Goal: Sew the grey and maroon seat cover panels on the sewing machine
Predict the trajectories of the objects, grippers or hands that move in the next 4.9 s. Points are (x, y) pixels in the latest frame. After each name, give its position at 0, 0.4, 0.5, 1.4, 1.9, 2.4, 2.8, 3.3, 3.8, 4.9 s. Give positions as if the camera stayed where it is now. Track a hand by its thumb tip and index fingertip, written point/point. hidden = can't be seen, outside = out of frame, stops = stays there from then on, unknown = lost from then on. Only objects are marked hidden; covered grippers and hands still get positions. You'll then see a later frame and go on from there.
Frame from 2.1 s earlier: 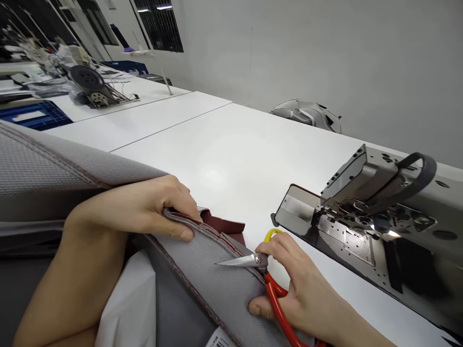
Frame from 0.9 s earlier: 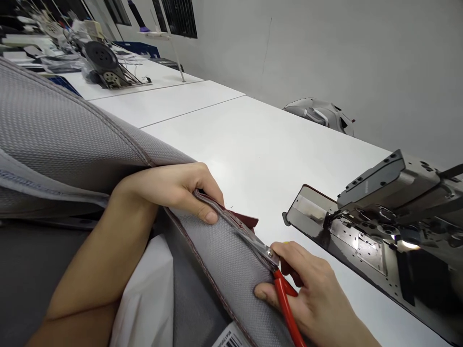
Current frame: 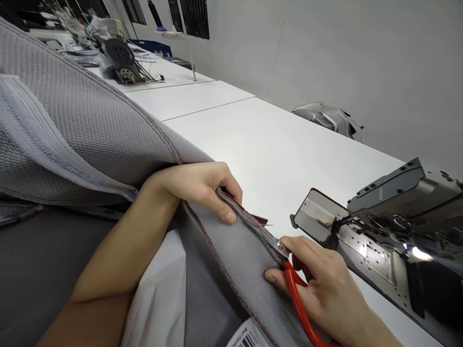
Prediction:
scissors with red and yellow handles: (288, 262) (279, 244) (277, 243) (275, 242) (262, 226) (261, 220) (261, 221) (258, 223) (254, 222) (246, 217)
grey and maroon seat cover: (170, 227) (133, 185) (131, 185) (124, 187) (116, 188) stops
left hand: (237, 224)/(236, 222) (238, 219)/(230, 212) (237, 217)/(228, 207) (225, 202)/(231, 188) (217, 196)/(222, 175) (219, 197)/(224, 173) (218, 196)/(222, 170) (217, 194)/(218, 168) stops
right hand: (270, 273)/(275, 250) (258, 259)/(265, 227) (257, 254)/(262, 224) (257, 246)/(266, 231) (241, 232)/(256, 226) (242, 234)/(253, 210) (241, 235)/(254, 213) (239, 233)/(253, 216) (234, 228)/(249, 214) (225, 223)/(243, 210)

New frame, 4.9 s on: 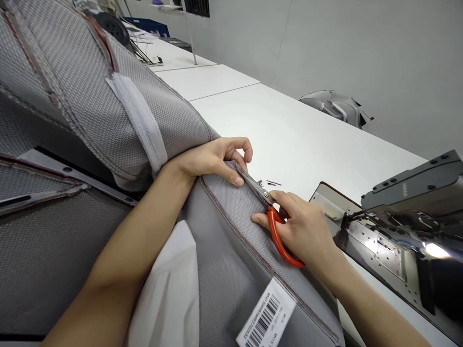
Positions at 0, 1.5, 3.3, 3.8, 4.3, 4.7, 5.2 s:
scissors with red and yellow handles: (272, 209) (311, 241) (343, 264) (341, 296) (339, 341) (334, 254) (302, 211)
grey and maroon seat cover: (148, 178) (156, 172) (185, 181) (208, 163) (234, 142) (221, 149) (223, 233)
left hand: (244, 189)/(245, 163) (243, 194)/(250, 195) (241, 168)/(243, 142) unknown
right hand: (253, 215)/(266, 202) (291, 261)/(295, 231) (322, 279)/(313, 254) unknown

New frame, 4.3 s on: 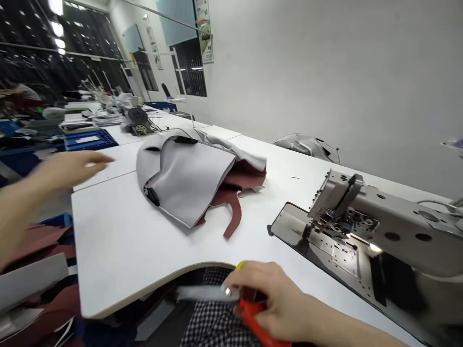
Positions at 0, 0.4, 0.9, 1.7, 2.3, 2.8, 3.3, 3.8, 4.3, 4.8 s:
scissors with red and yellow handles: (242, 301) (269, 253) (248, 222) (222, 235) (229, 246) (228, 249) (224, 244) (225, 240) stops
grey and maroon seat cover: (199, 178) (196, 185) (183, 242) (174, 235) (178, 237) (176, 239) (174, 240) stops
left hand: (125, 168)/(118, 165) (209, 227)/(202, 206) (203, 207)/(202, 211) (194, 224)/(193, 223) (194, 224)/(191, 225) (195, 225)/(190, 226) (194, 227)/(192, 226) (193, 227)/(193, 213) (191, 229)/(190, 214) (191, 229)/(189, 215)
right hand: (240, 315)/(221, 299) (262, 259)/(258, 246) (243, 228)/(242, 218) (216, 240)/(213, 233) (216, 263)/(220, 241) (213, 255)/(222, 250) (211, 249)/(223, 251) (209, 258)/(218, 239) (210, 249)/(218, 240) (211, 250)/(222, 239)

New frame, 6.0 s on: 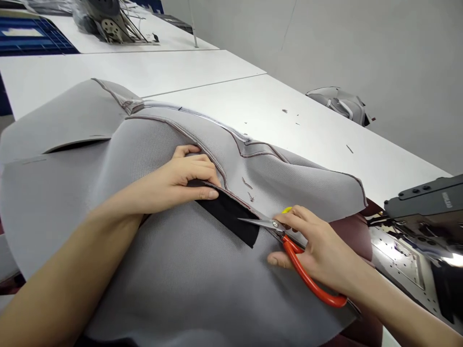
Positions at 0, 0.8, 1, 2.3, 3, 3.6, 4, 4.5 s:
scissors with red and yellow handles: (287, 237) (291, 239) (287, 237) (279, 234) (274, 227) (280, 231) (268, 222) (265, 221)
left hand: (222, 195)/(216, 196) (237, 209)/(235, 211) (236, 208)/(230, 211) (232, 208)/(234, 211) (233, 209)/(227, 211) (216, 195)/(217, 191) (211, 190)/(211, 188) (211, 191)/(211, 189)
right hand: (270, 255)/(270, 226) (275, 258)/(274, 227) (270, 259)/(268, 230) (265, 245)/(271, 227) (259, 241)/(268, 220) (267, 241)/(275, 231) (261, 233)/(260, 217) (268, 225)/(258, 216)

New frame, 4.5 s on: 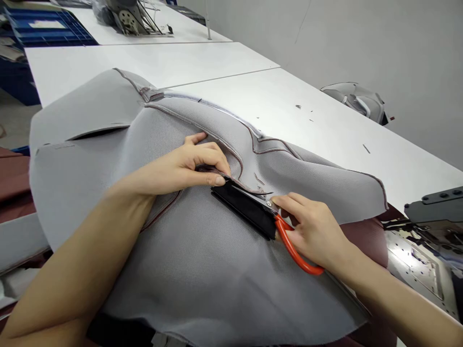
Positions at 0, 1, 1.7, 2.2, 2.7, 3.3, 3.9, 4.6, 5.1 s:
scissors with red and yellow handles: (278, 216) (271, 212) (309, 232) (293, 230) (311, 229) (301, 239) (296, 241) (314, 250) (307, 252)
grey and maroon seat cover: (210, 212) (212, 214) (218, 214) (216, 213) (216, 226) (220, 221) (220, 219) (222, 224) (223, 220)
left hand: (226, 181)/(226, 181) (228, 185)/(225, 184) (237, 192)/(238, 193) (239, 191)/(235, 192) (256, 209)/(257, 201) (258, 206)/(253, 207) (258, 206)/(252, 209) (266, 220)/(264, 218) (263, 218)/(259, 218)
right hand: (281, 220)/(271, 210) (276, 212)/(264, 207) (293, 251)/(296, 219) (277, 240)/(284, 224) (292, 239)/(298, 220) (286, 254)/(288, 232) (281, 250)/(287, 239) (297, 265)/(297, 240) (292, 259)/(296, 248)

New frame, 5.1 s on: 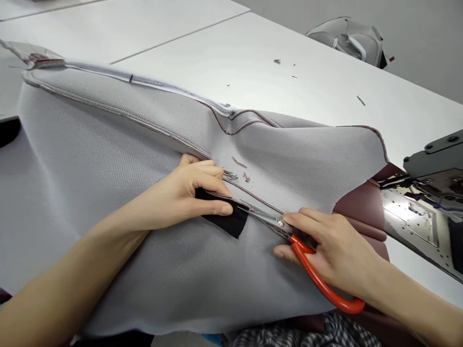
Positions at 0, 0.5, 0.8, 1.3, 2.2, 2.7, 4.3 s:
scissors with red and yellow handles: (292, 235) (285, 226) (287, 230) (284, 228) (285, 221) (277, 217) (273, 221)
left hand: (236, 210)/(233, 210) (234, 210)/(234, 208) (235, 212)/(229, 211) (235, 212)/(228, 210) (231, 212)/(224, 209) (231, 214)/(225, 189) (220, 206)/(219, 187)
right hand: (276, 248)/(282, 232) (268, 242)/(278, 224) (273, 242)/(280, 229) (269, 239)/(278, 227) (270, 239)/(282, 223) (260, 238)/(268, 214) (257, 234)/(268, 217)

